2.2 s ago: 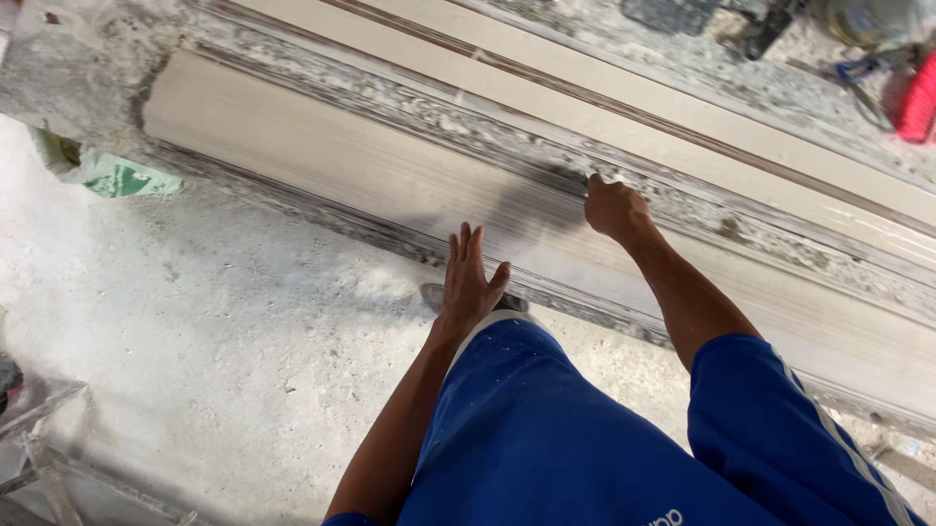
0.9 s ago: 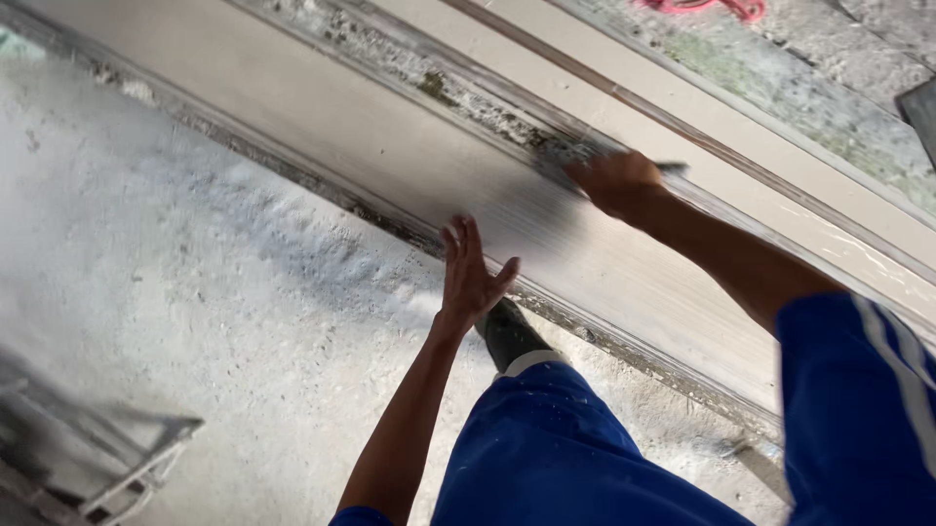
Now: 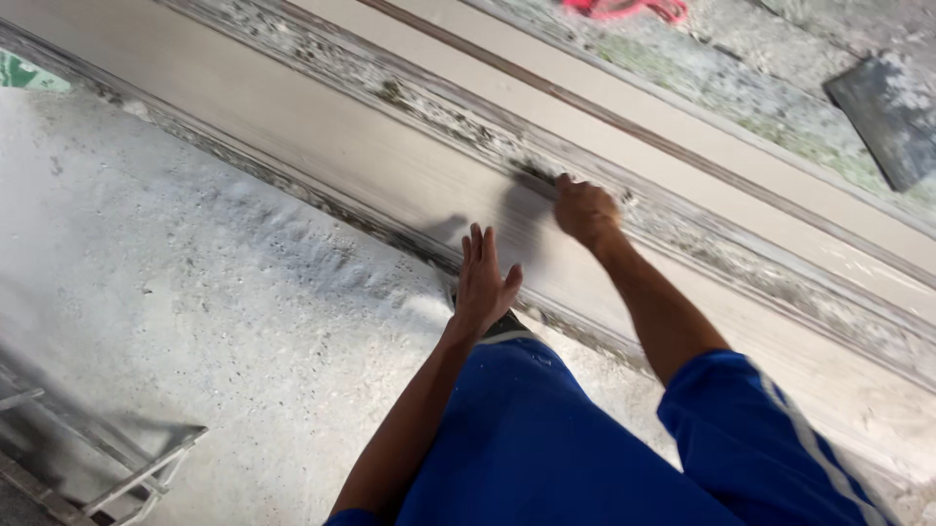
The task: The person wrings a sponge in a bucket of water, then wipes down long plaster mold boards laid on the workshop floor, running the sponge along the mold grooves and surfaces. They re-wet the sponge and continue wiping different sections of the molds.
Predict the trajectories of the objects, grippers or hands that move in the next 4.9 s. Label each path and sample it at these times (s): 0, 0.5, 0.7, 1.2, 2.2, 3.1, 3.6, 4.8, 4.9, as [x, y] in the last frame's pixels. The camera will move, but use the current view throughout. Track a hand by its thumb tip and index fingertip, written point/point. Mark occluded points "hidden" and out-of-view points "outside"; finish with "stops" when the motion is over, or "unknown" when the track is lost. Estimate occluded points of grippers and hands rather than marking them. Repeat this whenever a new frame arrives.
dark-handled scrub brush: [567, 187] [713, 252] [654, 236] outside [818, 343] [853, 371] [914, 401] [772, 317] [755, 313]
left hand: [521, 266]/[486, 227] [622, 315]/[588, 265] [641, 320]/[601, 268] [701, 325]/[639, 268] [681, 331]/[625, 271] [683, 332]/[629, 271] [685, 332]/[630, 272] [677, 331]/[626, 270] [671, 326]/[622, 267]
right hand: [562, 191]/[565, 182] [709, 261]/[708, 241] [662, 239]/[662, 236] outside/[934, 380] [822, 348]/[812, 337] [863, 389]/[857, 377] [920, 414]/[929, 411] [776, 337]/[754, 324] [752, 320]/[732, 311]

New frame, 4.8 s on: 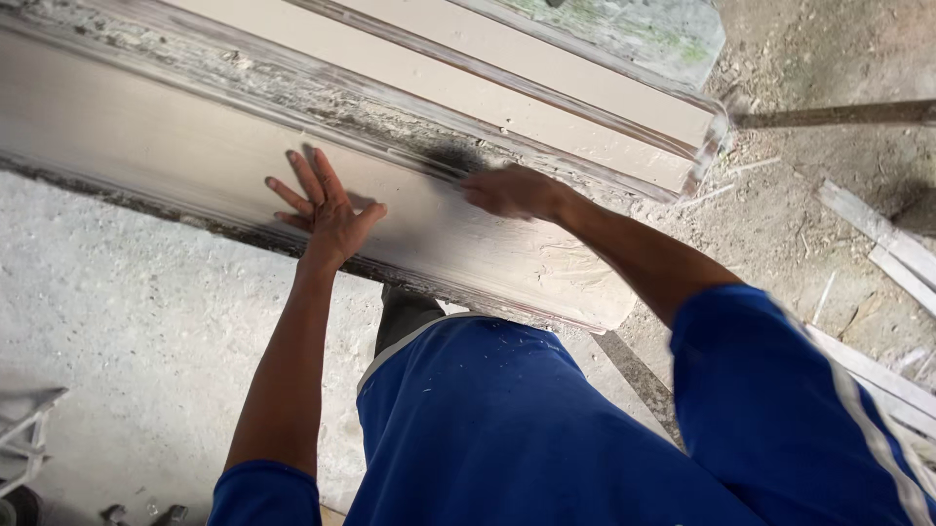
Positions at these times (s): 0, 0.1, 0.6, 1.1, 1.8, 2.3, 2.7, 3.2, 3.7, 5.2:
dark-handled scrub brush: [480, 180] [458, 178] [598, 234] [418, 150] [320, 117] [474, 174] [195, 68] [426, 160] [53, 21] [65, 28]
left hand: [389, 211]/[313, 151] [385, 207]/[308, 148] [349, 185]/[241, 142] [360, 192]/[251, 140] [366, 200]/[263, 133] [382, 197]/[278, 146] [383, 233]/[335, 169] [64, 50]/outside [46, 48]/outside outside
right hand: [476, 201]/[473, 191] [445, 187]/[446, 180] [570, 229]/[565, 215] [423, 159]/[396, 146] [292, 113]/[319, 125] [447, 176]/[455, 168] [148, 67]/[189, 82] [381, 154]/[408, 149] [1, 21]/[43, 39] [9, 18]/[75, 29]

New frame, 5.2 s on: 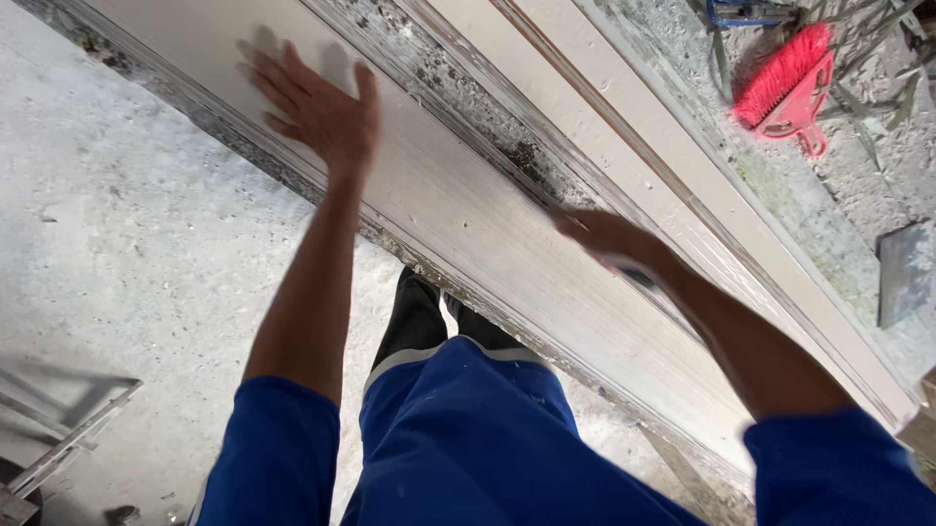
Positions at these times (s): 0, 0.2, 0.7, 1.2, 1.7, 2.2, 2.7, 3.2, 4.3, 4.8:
dark-handled scrub brush: [582, 234] [641, 291] [347, 44] [586, 243] outside [496, 164] outside outside outside outside
left hand: [368, 67]/[286, 52] [367, 69]/[287, 48] [335, 64]/[277, 52] [349, 74]/[298, 62] [357, 98]/[311, 68] outside outside outside outside outside
right hand: [556, 219]/[556, 213] [613, 273]/[611, 265] [320, 37]/[338, 48] [557, 226]/[557, 220] outside [459, 143]/[475, 145] outside outside outside outside

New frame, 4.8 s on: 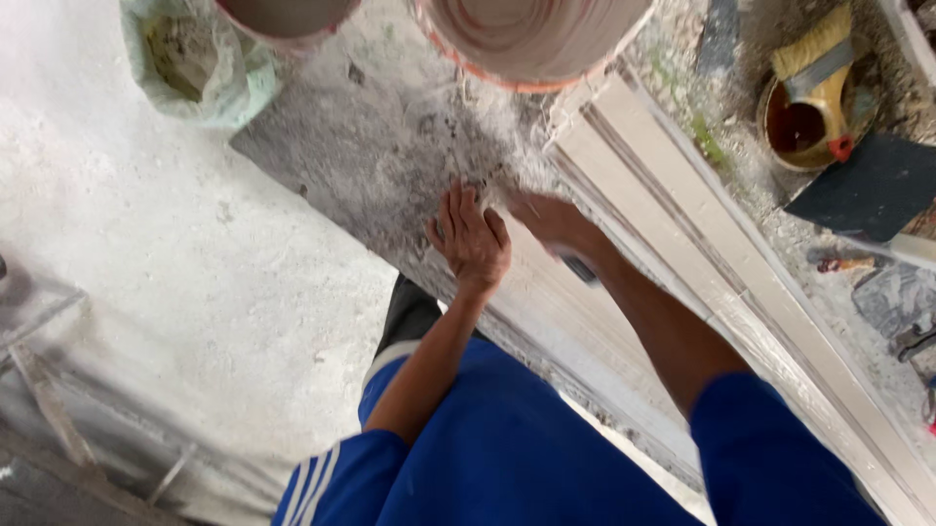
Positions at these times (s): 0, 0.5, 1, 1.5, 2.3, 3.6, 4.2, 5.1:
dark-handled scrub brush: [544, 234] [526, 219] [533, 231] [552, 221] [542, 200] [676, 372] [568, 269] [341, 160]
left hand: [490, 209]/[470, 187] [487, 210]/[468, 188] [484, 209]/[466, 189] [485, 208]/[467, 189] [492, 210]/[477, 187] [496, 243]/[463, 185] [509, 263]/[477, 191] [263, 97]/[285, 108]
right hand: [512, 211]/[515, 196] [506, 211]/[505, 197] [515, 211]/[513, 202] [529, 187]/[535, 209] [515, 183]/[524, 179] [662, 357]/[665, 341] [556, 263]/[560, 244] [350, 169]/[357, 167]

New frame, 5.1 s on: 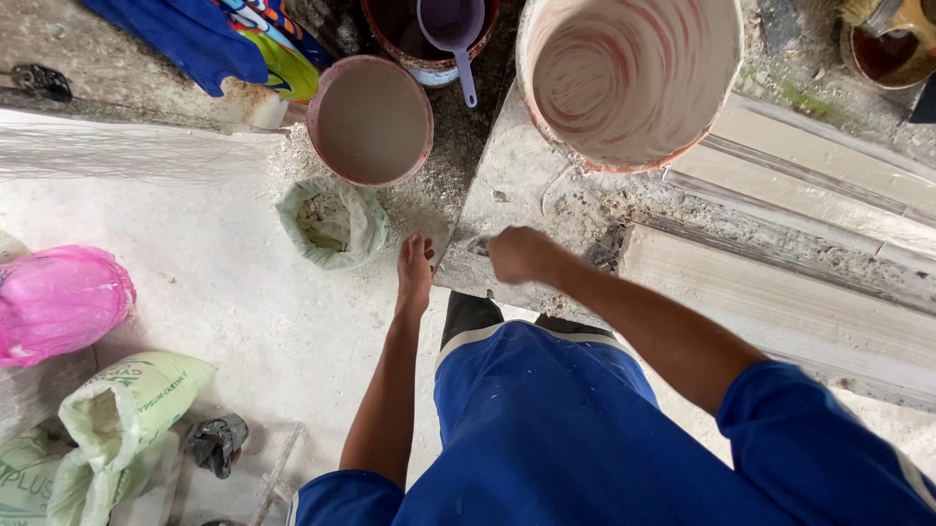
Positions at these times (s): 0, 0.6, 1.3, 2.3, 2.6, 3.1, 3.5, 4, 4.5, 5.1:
dark-handled scrub brush: [488, 245] [454, 232] [704, 285] [768, 282] [879, 325] [812, 291] [935, 343] outside [875, 314] outside
left hand: [416, 226]/[426, 225] [376, 242]/[383, 248] [495, 227]/[490, 202] [689, 297]/[680, 254] [710, 314]/[691, 251] [701, 311]/[681, 248] [787, 342]/[776, 276] [844, 336]/[850, 291] [824, 287]/[822, 261] [886, 331]/[884, 297]
right hand: [500, 250]/[500, 245] [463, 272]/[451, 236] [748, 256]/[734, 258] [828, 277]/[805, 275] [918, 317]/[901, 310] [859, 292]/[834, 289] outside outside [934, 312]/[902, 313] outside

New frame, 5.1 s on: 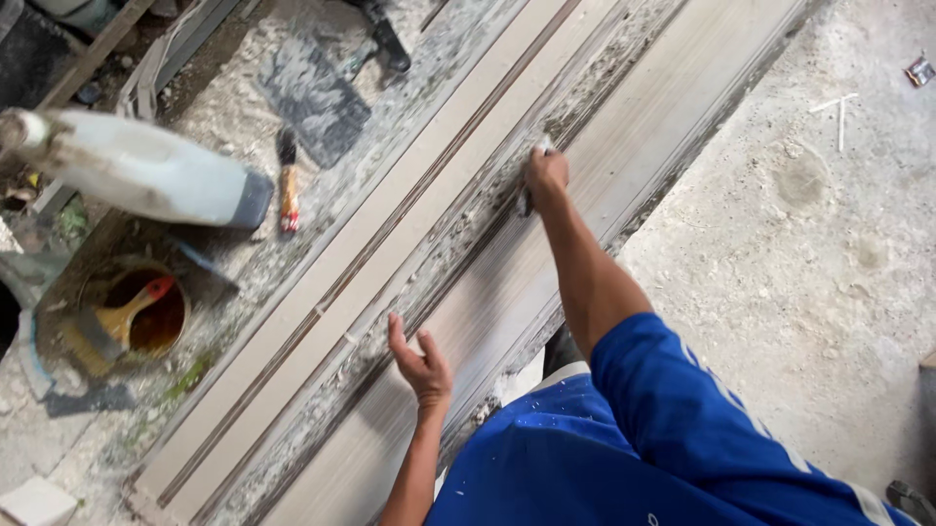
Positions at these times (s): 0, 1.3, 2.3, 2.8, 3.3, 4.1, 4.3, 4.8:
dark-handled scrub brush: [534, 178] [568, 132] [547, 173] [511, 199] [666, 25] [617, 71] [634, 47] outside
left hand: [423, 328]/[393, 315] [505, 239]/[486, 223] [484, 258]/[463, 242] [479, 263]/[461, 247] [550, 190]/[534, 169] [580, 132]/[567, 115] [584, 129]/[571, 113] [686, 20]/[671, 13]
right hand: [530, 130]/[526, 150] [588, 94]/[584, 105] [562, 128]/[572, 125] [522, 165]/[527, 172] outside outside/[654, 12] outside/[653, 10] outside

